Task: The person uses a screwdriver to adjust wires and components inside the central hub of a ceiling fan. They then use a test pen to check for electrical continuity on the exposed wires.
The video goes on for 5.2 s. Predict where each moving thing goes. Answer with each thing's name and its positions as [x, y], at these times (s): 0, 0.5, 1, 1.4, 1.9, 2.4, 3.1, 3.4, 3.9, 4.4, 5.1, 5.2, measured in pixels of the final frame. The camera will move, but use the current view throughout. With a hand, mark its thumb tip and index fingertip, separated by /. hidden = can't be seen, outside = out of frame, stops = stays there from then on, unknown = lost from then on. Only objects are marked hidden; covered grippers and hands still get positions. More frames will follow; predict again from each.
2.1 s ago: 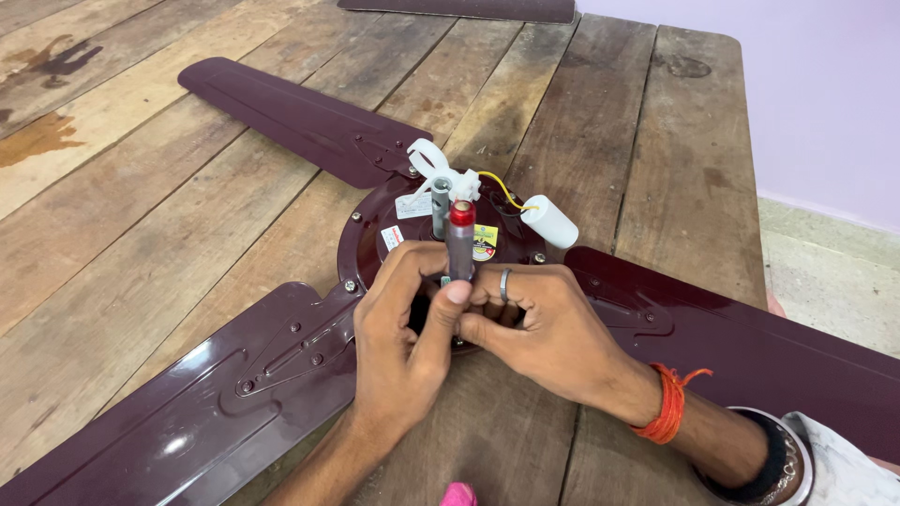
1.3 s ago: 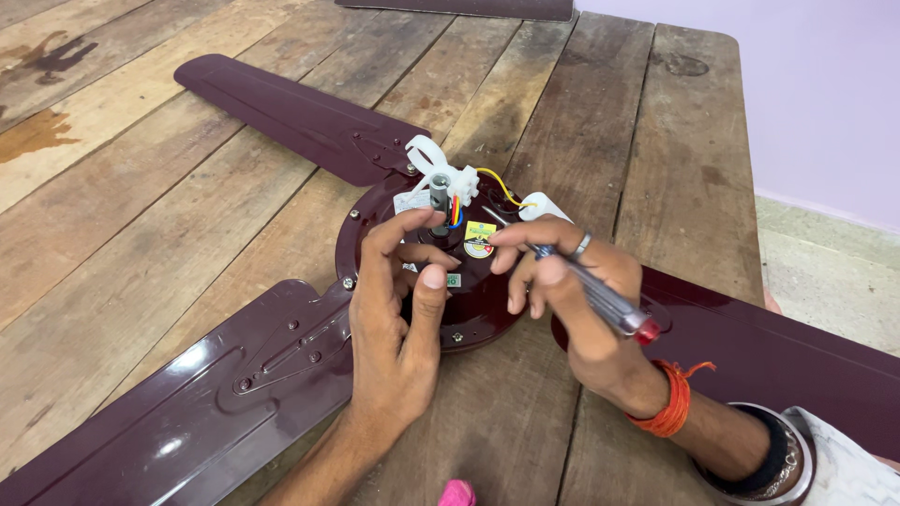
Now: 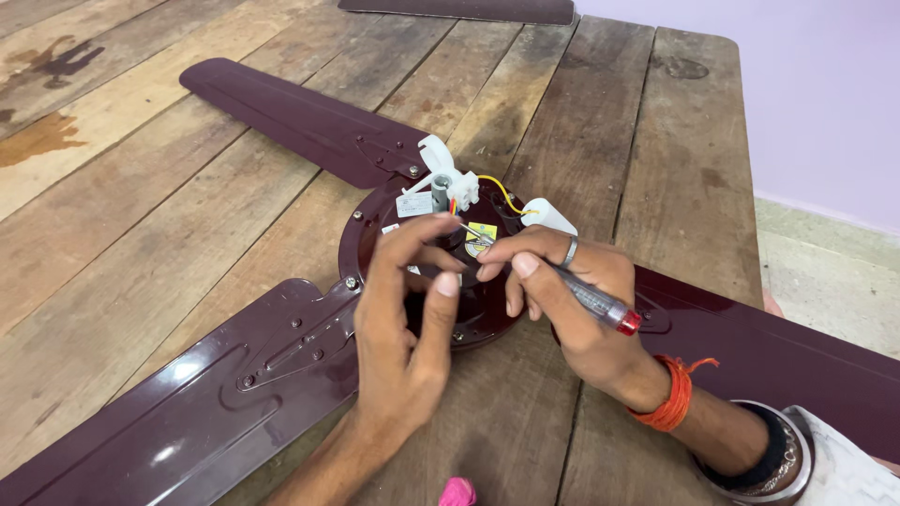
clear tester screwdriver with red cap: [560, 281] [589, 276] [575, 253] [587, 264] [575, 285] [568, 274] [556, 280] [534, 270] [536, 258] [543, 238] [561, 199] [562, 192]
white plastic bracket with wired terminal block: [447, 174] [458, 174] [453, 180] [453, 183] [455, 194] [459, 197] [457, 196] [457, 197] [458, 197] [452, 196] stops
white cylindrical capacitor: [548, 216] [548, 216] [534, 230] [540, 238] [526, 231] [515, 252] [505, 250] stops
left hand: [454, 272]/[446, 220] [437, 204]/[450, 168] [443, 198]/[448, 171] [428, 190]/[430, 167] [395, 166]/[431, 176] [423, 184]/[443, 189] [427, 189]/[439, 203] [423, 190]/[435, 203] [431, 193]/[439, 203] [429, 198]/[433, 209] [421, 195]/[429, 207] [418, 194]/[432, 209]
right hand: [527, 256]/[490, 255] [621, 249]/[528, 246] [576, 234]/[518, 210] [596, 240]/[534, 215] [541, 261]/[500, 246] [576, 275]/[519, 229] [534, 276]/[509, 235] [518, 262]/[489, 254] [511, 243]/[486, 250] [509, 216]/[480, 240] [517, 195]/[495, 183] [504, 189]/[475, 175]

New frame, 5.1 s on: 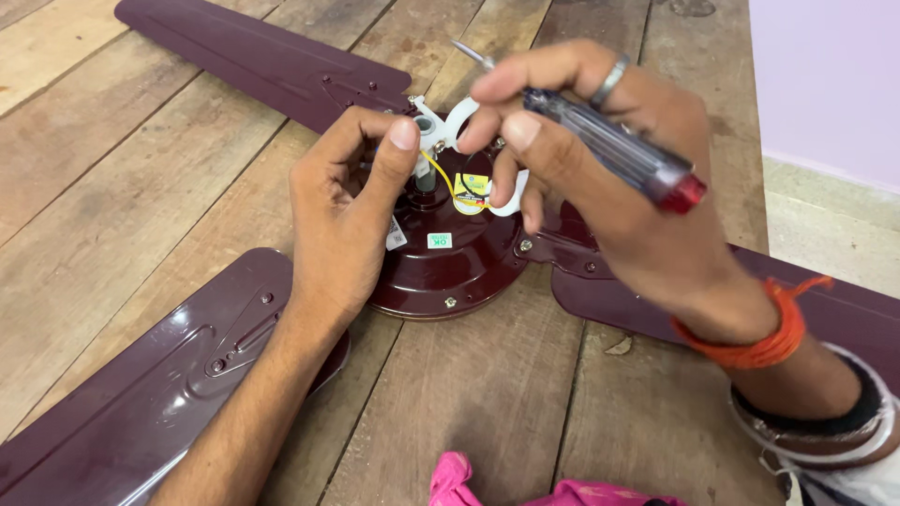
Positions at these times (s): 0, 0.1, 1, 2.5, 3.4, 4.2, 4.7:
clear tester screwdriver with red cap: [584, 126] [589, 114] [474, 25] [455, 35] [449, 41] [561, 51] [577, 124]
left hand: [409, 129]/[417, 147] [405, 128]/[421, 150] [395, 121]/[422, 138] [387, 120]/[419, 146] stops
right hand: [530, 120]/[500, 110] [516, 108]/[477, 97] [479, 22]/[488, 40] outside/[457, 6] [476, 13]/[448, 14] [575, 52]/outside [599, 134]/[649, 138]

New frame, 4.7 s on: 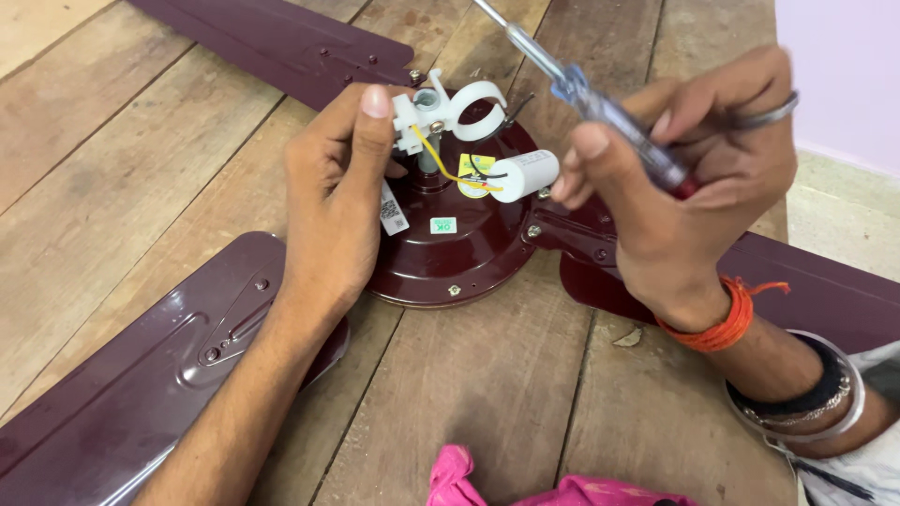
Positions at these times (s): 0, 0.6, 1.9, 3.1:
clear tester screwdriver with red cap: [588, 101] [531, 207] [543, 194] [551, 199]
white plastic bracket with wired terminal block: [442, 114] [444, 107] [441, 86] [439, 90]
white cylindrical capacitor: [523, 174] [527, 170] [557, 151] [557, 151]
left hand: [380, 94]/[425, 110] [386, 96]/[423, 108] [438, 141]/[414, 131] [435, 146]/[414, 133]
right hand: [612, 112]/[665, 117] [543, 215]/[559, 191] [557, 204]/[563, 178] [560, 210]/[566, 198]

